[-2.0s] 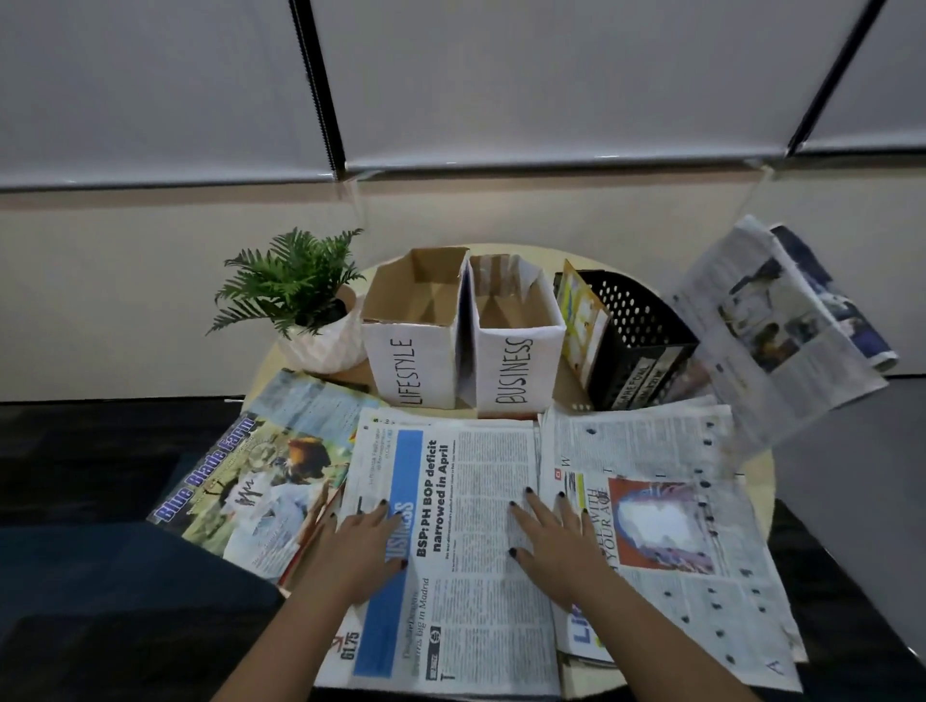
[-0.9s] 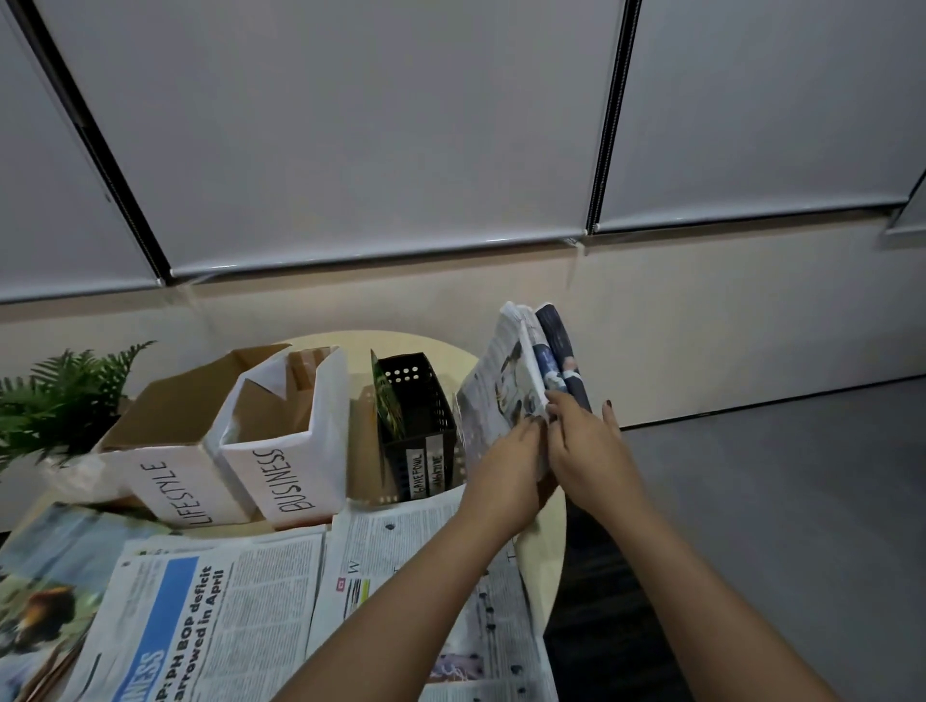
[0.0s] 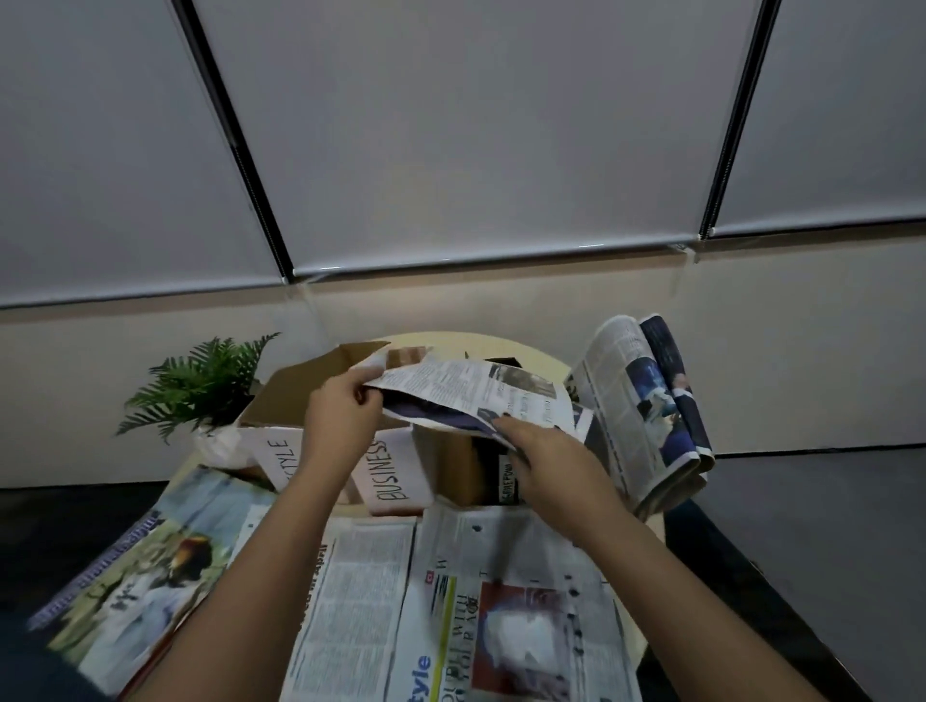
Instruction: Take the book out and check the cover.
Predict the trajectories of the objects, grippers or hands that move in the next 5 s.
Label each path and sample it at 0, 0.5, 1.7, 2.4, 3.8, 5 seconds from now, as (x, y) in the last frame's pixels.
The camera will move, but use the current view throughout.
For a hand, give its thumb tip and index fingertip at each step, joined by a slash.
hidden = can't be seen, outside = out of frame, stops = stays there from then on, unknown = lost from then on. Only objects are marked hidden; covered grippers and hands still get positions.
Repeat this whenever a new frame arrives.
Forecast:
Lifestyle Inquirer newspaper section: (477, 394) (457, 415) (371, 477) (361, 478) (378, 598) (395, 579)
left hand: (368, 392)/(380, 363) (368, 428)/(382, 418) (241, 459)/(260, 460) (242, 465)/(250, 466) (354, 667)/(340, 551) (341, 571)/(357, 524)
right hand: (507, 445)/(488, 408) (416, 505)/(448, 428) (449, 447)/(479, 428) (457, 449)/(453, 462) (471, 549)/(482, 529) (429, 540)/(433, 500)

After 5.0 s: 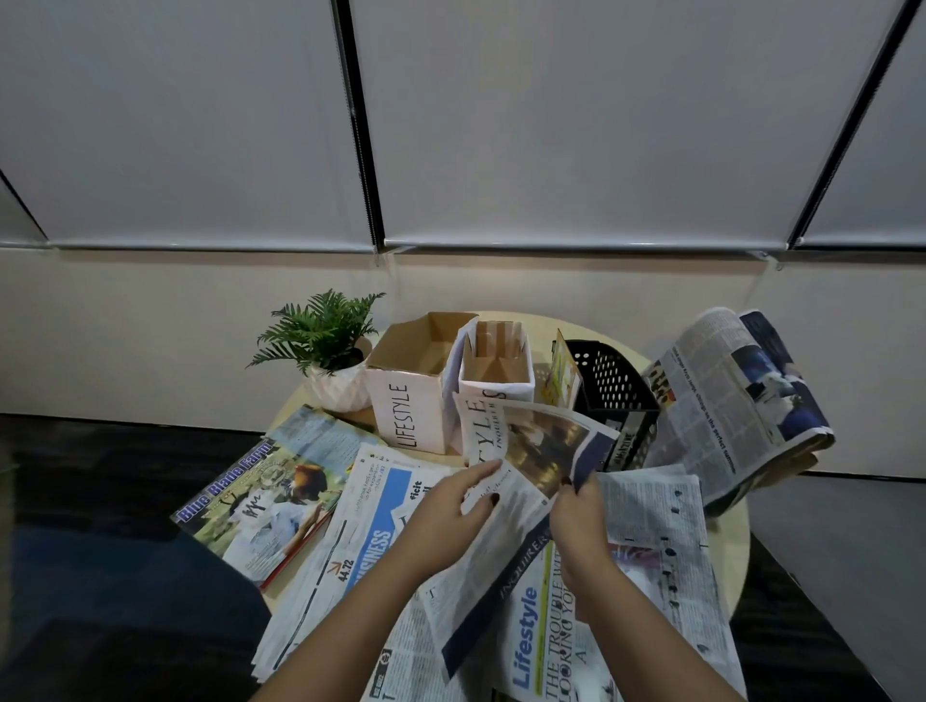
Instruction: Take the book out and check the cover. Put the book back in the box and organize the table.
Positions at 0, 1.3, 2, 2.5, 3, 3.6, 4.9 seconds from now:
Lifestyle Inquirer newspaper section: (514, 514) (561, 571) (606, 598) (613, 564) stops
green health guide booklet: (563, 373) (563, 373) (563, 373) (563, 373) (567, 368) (566, 322) (267, 491)
left hand: (492, 491)/(501, 455) (461, 481)/(463, 491) (541, 560)/(534, 518) (569, 442)/(566, 431) (588, 370)/(565, 366) (573, 307)/(574, 322) (240, 506)/(223, 509)
right hand: (562, 478)/(561, 446) (643, 519)/(653, 495) (659, 583)/(681, 535) (622, 435)/(625, 407) (601, 434)/(604, 395) (598, 427)/(606, 394) (437, 433)/(425, 431)

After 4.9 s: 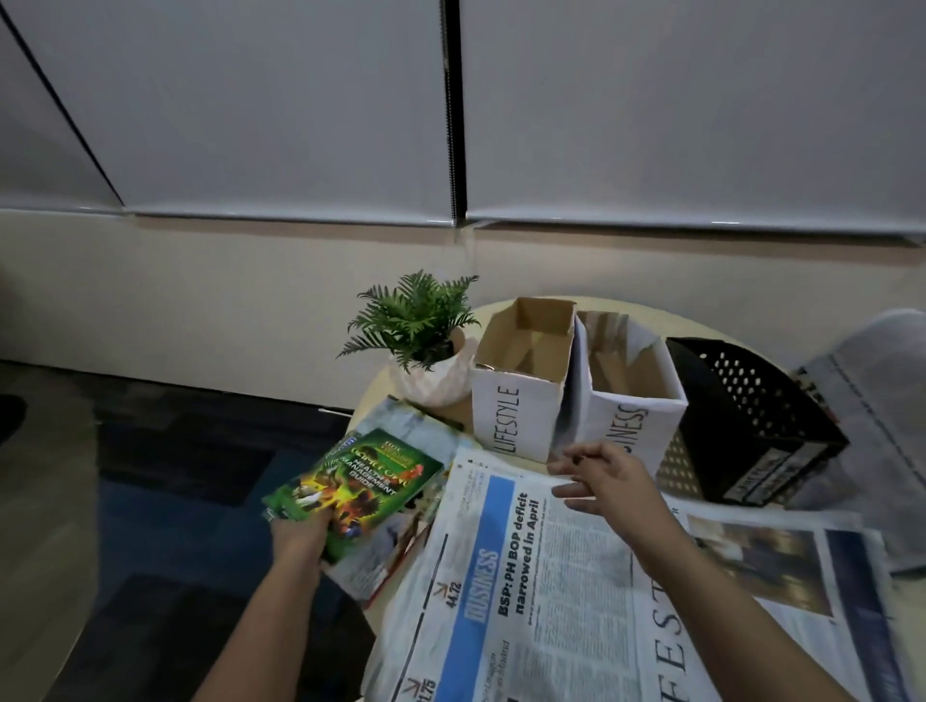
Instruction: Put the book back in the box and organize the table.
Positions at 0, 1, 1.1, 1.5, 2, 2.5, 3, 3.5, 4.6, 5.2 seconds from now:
green health guide booklet: (354, 489) (388, 496) stops
Lifestyle newspaper section with blue title: (875, 427) (875, 427) (886, 410) (885, 406) (844, 375) (688, 438) (661, 446) (668, 440) (631, 439) (619, 347)
left hand: (337, 513)/(316, 511) outside/(925, 440) outside outside (910, 342)/outside (644, 364)/(626, 341) (637, 453)/(621, 375) (589, 380)/(603, 387) (546, 370)/(535, 395) (450, 246)/(466, 299)
right hand: (577, 457)/(562, 454) outside outside outside outside (819, 456)/(851, 404) (781, 453)/(824, 420) (908, 379)/(864, 390) (793, 412)/(779, 421) (923, 286)/(905, 314)

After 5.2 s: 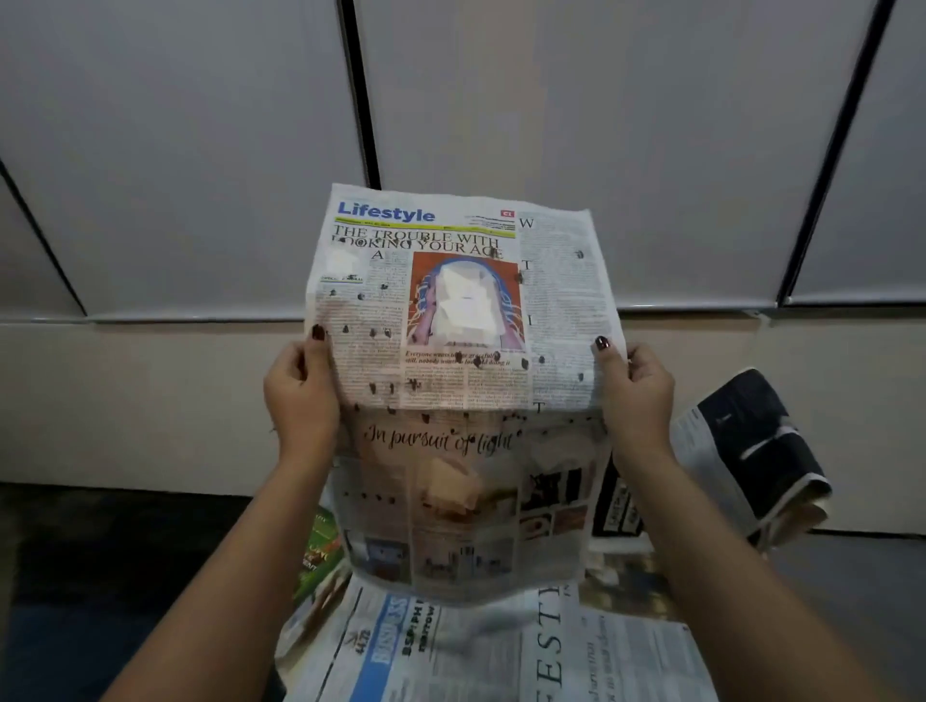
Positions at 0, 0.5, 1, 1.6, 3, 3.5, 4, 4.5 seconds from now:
Lifestyle newspaper section with blue title: (466, 398) (503, 642) (531, 663) (615, 640) (633, 664) (676, 653) stops
Business newspaper section with obituaries page: (745, 456) (745, 456) (745, 456) (745, 456) (745, 456) (745, 456) (730, 437) (651, 435)
left hand: (316, 333)/(331, 366) (368, 642)/(360, 654) outside/(371, 669) (546, 676)/(461, 621) (589, 593)/(576, 549) (766, 523)/(742, 474) (770, 451)/(785, 424) (639, 323)/(648, 333)
right hand: (602, 342)/(596, 360) (613, 613)/(627, 644) (634, 624)/(627, 619) (656, 603)/(647, 569) (697, 601)/(707, 582) (792, 468)/(795, 447) (808, 447)/(780, 434) (722, 432)/(712, 390)

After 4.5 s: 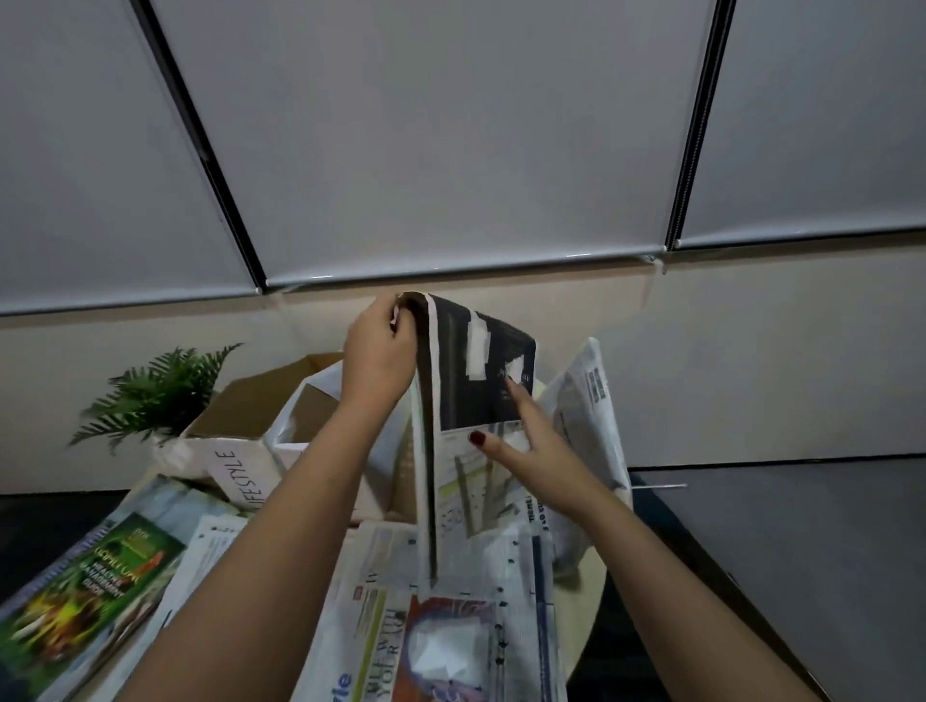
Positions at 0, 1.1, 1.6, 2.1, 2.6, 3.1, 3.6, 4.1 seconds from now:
Business newspaper section with obituaries page: (470, 420) (424, 520) (400, 523) (380, 523) (348, 494) (331, 489) (260, 413) (315, 525)
left hand: (401, 304)/(419, 313) (270, 487)/(296, 446) (219, 396)/(252, 401) (198, 372)/(199, 408) (172, 411)/(162, 456) (171, 419)/(139, 467) (13, 319)/(43, 367) (136, 579)/(143, 631)
right hand: (474, 433)/(506, 371) (487, 424)/(501, 421) (463, 452)/(467, 469) (430, 485)/(421, 497) (414, 483)/(398, 515) (403, 483)/(397, 496) (348, 323)/(337, 352) (437, 558)/(432, 583)

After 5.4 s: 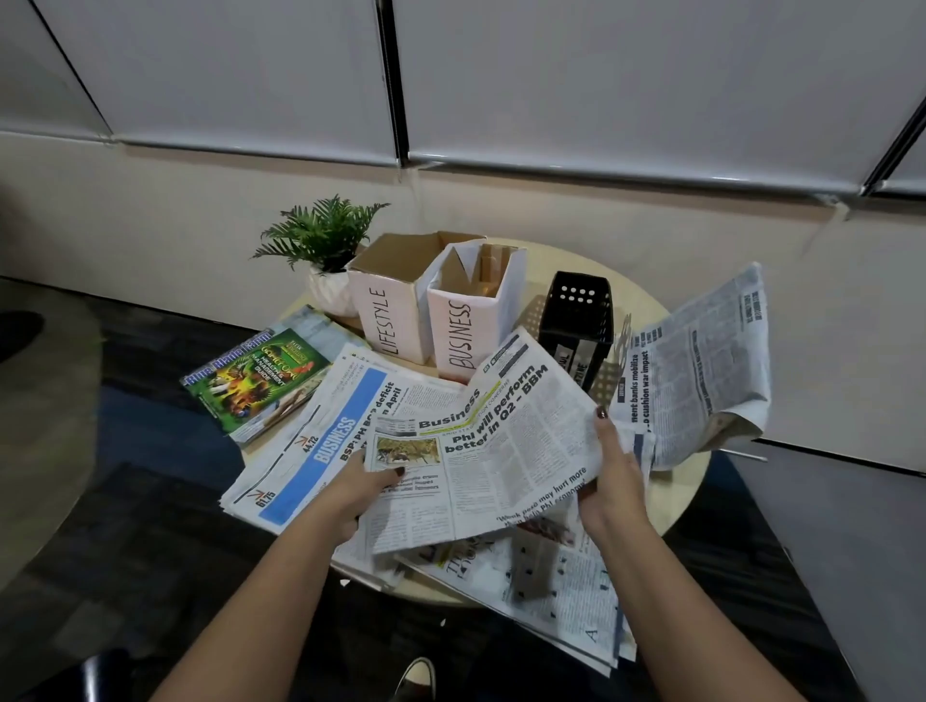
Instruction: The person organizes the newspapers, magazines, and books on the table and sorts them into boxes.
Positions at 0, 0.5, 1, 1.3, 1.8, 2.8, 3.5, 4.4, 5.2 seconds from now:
Business newspaper section with obituaries page: (485, 449) (489, 453) (476, 448) (422, 415) (323, 381) (322, 435) (385, 407) stops
newspaper section with paint article: (697, 373) (697, 373) (697, 373) (697, 373) (697, 373) (697, 373) (697, 373) (664, 347) (544, 439)
left hand: (405, 469)/(378, 453) (413, 479)/(379, 456) (407, 485)/(355, 459) (337, 390)/(347, 404) (294, 380)/(294, 376) (308, 450)/(319, 436) (617, 436)/(616, 406) (659, 272)/(676, 279) (453, 393)/(452, 368)
right hand: (585, 418)/(585, 428) (532, 460)/(531, 455) (526, 415)/(513, 412) (494, 375)/(474, 379) (440, 405)/(448, 399) (397, 480)/(423, 451) (654, 430)/(654, 412) (742, 337)/(717, 323) (642, 393)/(642, 403)

